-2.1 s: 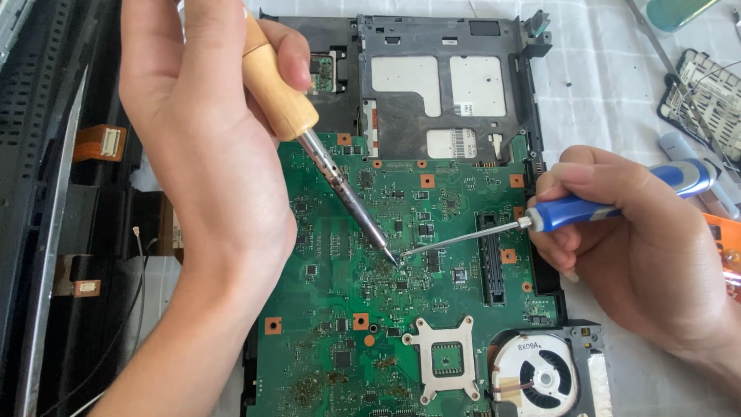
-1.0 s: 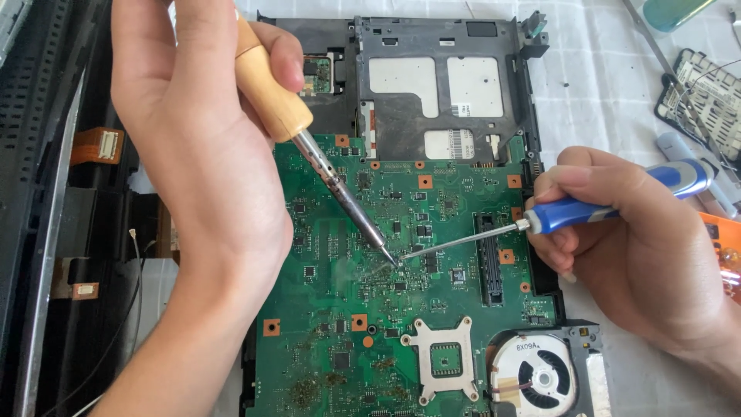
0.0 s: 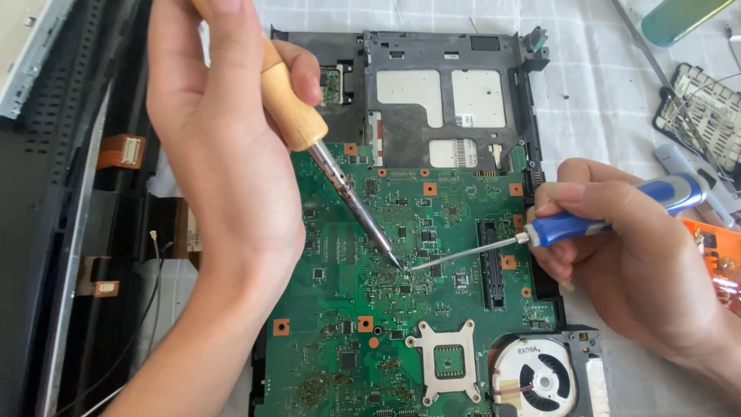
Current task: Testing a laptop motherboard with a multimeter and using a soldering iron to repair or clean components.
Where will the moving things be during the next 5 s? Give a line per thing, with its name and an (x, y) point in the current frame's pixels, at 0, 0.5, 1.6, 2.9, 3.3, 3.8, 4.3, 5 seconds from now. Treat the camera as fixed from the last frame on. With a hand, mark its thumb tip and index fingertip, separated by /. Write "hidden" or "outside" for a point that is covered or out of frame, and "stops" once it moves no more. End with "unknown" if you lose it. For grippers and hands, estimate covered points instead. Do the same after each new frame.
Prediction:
wooden-handled soldering iron: (304, 130) (307, 130) (312, 131) (298, 141) (290, 138) (297, 142) (300, 143) (281, 137)
blue and gray screwdriver: (546, 232) (548, 228) (538, 222) (554, 201) (557, 217) stops
left hand: outside/(249, 17) outside outside outside/(225, 42) outside/(212, 39) outside/(222, 39) outside/(230, 38) outside/(204, 39)
right hand: (558, 191)/(571, 234) (558, 187)/(581, 234) (552, 178)/(547, 219) (588, 158)/(557, 203) (587, 176)/(560, 213) (584, 180)/(566, 216) stops

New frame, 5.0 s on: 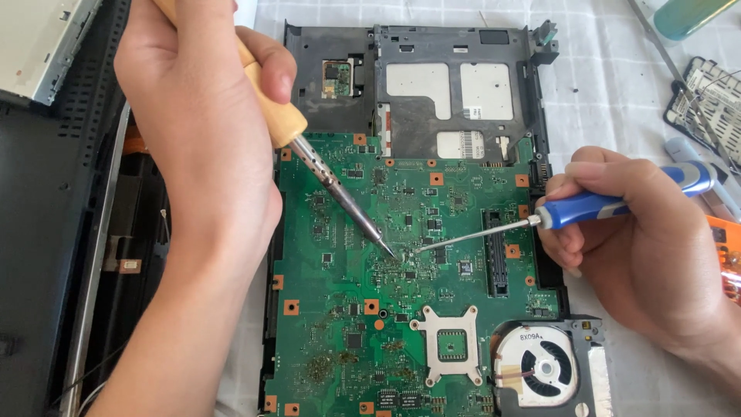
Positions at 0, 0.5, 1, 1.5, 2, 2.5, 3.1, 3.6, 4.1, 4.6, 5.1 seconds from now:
left hand: outside/(215, 31) outside/(203, 47) outside/(215, 42) outside/(208, 43) outside/(220, 43) outside/(225, 37) outside/(223, 55) outside/(233, 45) outside/(237, 45) outside/(235, 42) outside/(219, 42)

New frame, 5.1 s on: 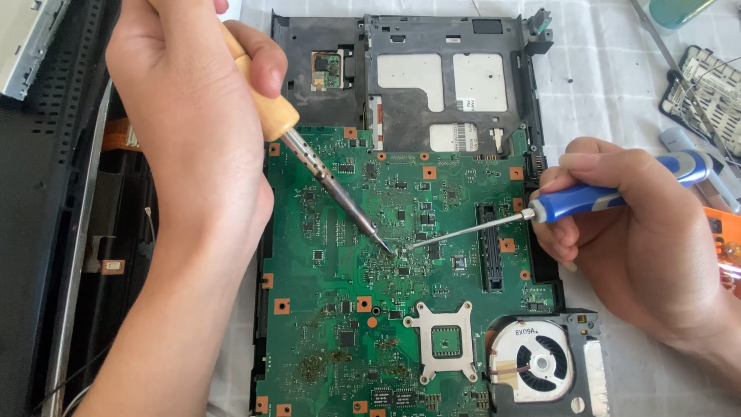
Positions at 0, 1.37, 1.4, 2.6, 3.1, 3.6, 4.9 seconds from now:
left hand: outside/(201, 26) outside/(202, 20) outside/(202, 19) outside/(212, 20) outside/(227, 26) outside/(228, 24) outside/(201, 18)

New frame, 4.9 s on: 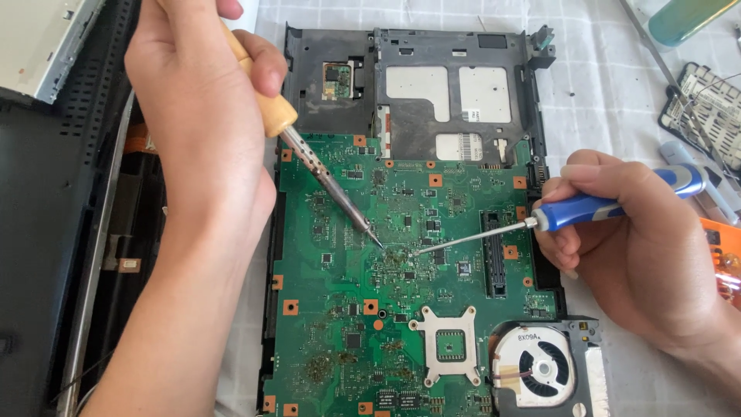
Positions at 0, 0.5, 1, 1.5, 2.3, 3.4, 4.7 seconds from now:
wooden-handled soldering iron: (278, 117) (284, 117) (281, 116) (276, 116) (277, 116) (277, 117) (292, 123)
left hand: outside/(220, 26) outside/(225, 30) outside/(223, 27) outside/(218, 25) outside/(218, 27) outside/(218, 27) outside/(242, 34)

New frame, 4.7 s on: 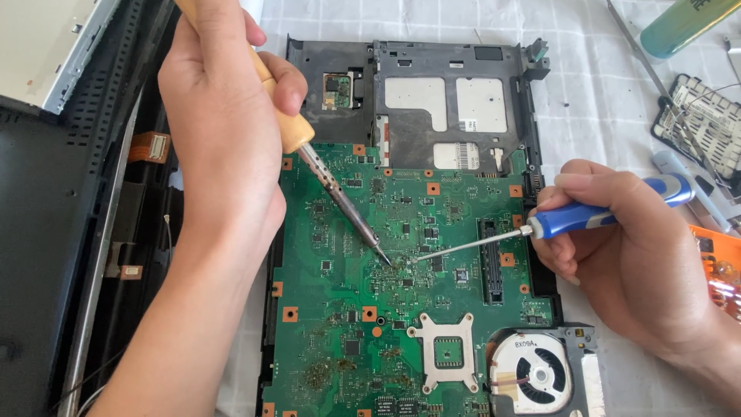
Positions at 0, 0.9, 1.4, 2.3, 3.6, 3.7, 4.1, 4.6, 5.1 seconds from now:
wooden-handled soldering iron: (296, 133) (274, 126) (279, 130) (280, 127) (298, 137) (300, 137) (299, 138) (289, 134) (276, 131)
blue and gray screwdriver: (550, 224) (552, 225) (553, 226) (552, 226) (552, 228) (551, 228) (550, 229) (541, 230) (534, 237)
left hand: outside/(249, 48) outside/(218, 40) outside/(225, 43) outside/(226, 41) outside/(248, 49) outside/(250, 50) outside/(247, 51) outside/(232, 42) outside/(220, 41)
right hand: (571, 181)/(552, 216) (574, 183)/(556, 217) (575, 184)/(557, 218) (575, 183)/(555, 218) (574, 184)/(553, 220) (573, 187)/(553, 219) (572, 186)/(554, 221) (564, 187)/(547, 220) (552, 194)/(542, 236)

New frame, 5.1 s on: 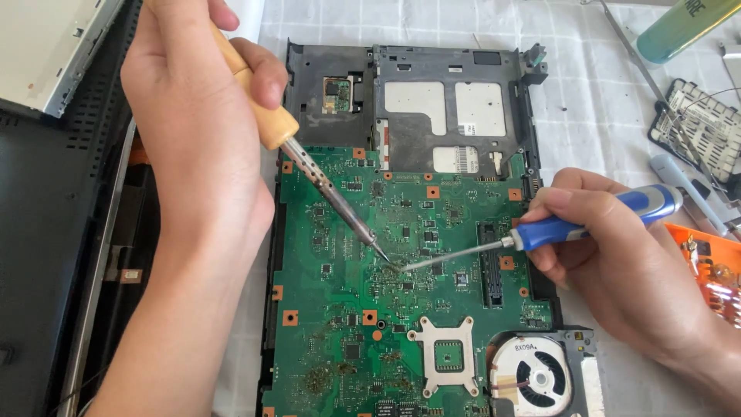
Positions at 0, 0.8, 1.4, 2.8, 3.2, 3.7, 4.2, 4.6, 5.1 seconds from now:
blue and gray screwdriver: (531, 235) (520, 237) (517, 243) (526, 231) stops
left hand: outside/(223, 40) outside/(223, 39) outside/(218, 39) outside/(218, 43) outside/(219, 48) outside/(224, 49) outside/(229, 54) outside/(221, 49) (202, 3)/(218, 47)
right hand: (549, 192)/(540, 233) (542, 195)/(525, 232) (540, 203)/(517, 240) (554, 185)/(529, 228) stops

